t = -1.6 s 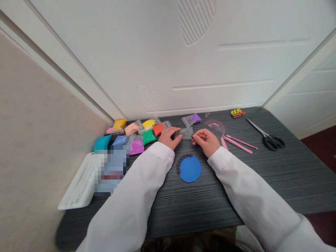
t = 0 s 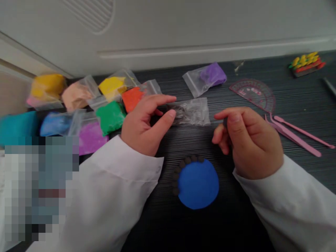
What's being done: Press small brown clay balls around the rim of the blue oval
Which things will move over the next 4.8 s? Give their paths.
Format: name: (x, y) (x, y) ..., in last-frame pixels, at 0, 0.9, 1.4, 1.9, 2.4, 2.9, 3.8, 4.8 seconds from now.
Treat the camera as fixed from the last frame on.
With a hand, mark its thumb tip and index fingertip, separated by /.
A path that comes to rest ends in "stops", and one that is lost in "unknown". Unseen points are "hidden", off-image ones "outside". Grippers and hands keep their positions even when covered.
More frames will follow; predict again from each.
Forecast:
left hand: (175, 115)/(177, 100) (173, 111)/(176, 103) (180, 120)/(178, 112) (173, 162)/(173, 159) (176, 161)/(180, 157) (181, 164)/(181, 159) (183, 166)/(182, 159) (185, 168)/(183, 163)

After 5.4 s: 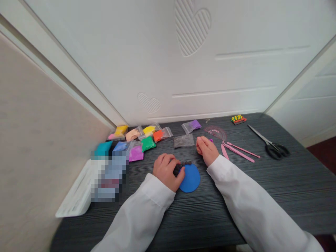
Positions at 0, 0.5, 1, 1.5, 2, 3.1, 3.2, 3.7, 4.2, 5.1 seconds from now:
small piece of brown clay: hidden (191, 145) (182, 151) (198, 162) (218, 185) (211, 179) (211, 180) hidden hidden (210, 190)
left hand: (182, 167)/(181, 165) (176, 154)/(179, 154) (178, 149)/(181, 147) (176, 148)/(178, 145) (175, 147)/(178, 146) (175, 147)/(179, 146) (175, 147)/(178, 146) (175, 147)/(179, 146) (172, 145)/(176, 145) (168, 142)/(176, 146)
right hand: (198, 138)/(198, 147) (195, 143)/(196, 137) (188, 153)/(187, 150) (202, 163)/(200, 159) (226, 193)/(219, 177) (212, 180)/(213, 175) (212, 179)/(212, 175) (207, 220)/(208, 186) (206, 214)/(207, 184) (260, 168)/(302, 143)

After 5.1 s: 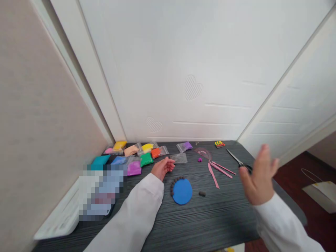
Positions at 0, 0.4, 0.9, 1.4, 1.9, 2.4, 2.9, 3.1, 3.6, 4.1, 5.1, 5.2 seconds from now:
small piece of brown clay: (202, 194) hidden hidden hidden (205, 209) (203, 194) hidden hidden hidden hidden (202, 185) (202, 185)
right hand: (232, 174)/(248, 156) (194, 197)/(194, 174) (192, 202)/(195, 178) (200, 227)/(200, 197) (205, 235)/(205, 202) (197, 204)/(200, 181) (195, 206)/(197, 181) (197, 222)/(197, 192) (194, 214)/(196, 187) (194, 209)/(196, 183) (215, 178)/(215, 174) (215, 177)/(215, 176)

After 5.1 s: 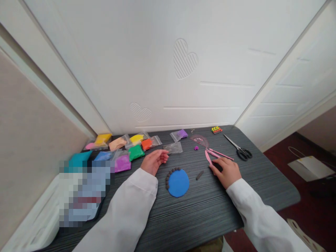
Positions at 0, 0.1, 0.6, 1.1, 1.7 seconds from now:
pink plastic clay knife: (211, 162) (210, 163) (206, 178) (205, 180) (208, 184)
right hand: (213, 166)/(212, 161) (213, 165)/(213, 163) (213, 183)/(209, 178) (210, 186)/(204, 180) (209, 186)/(205, 181)

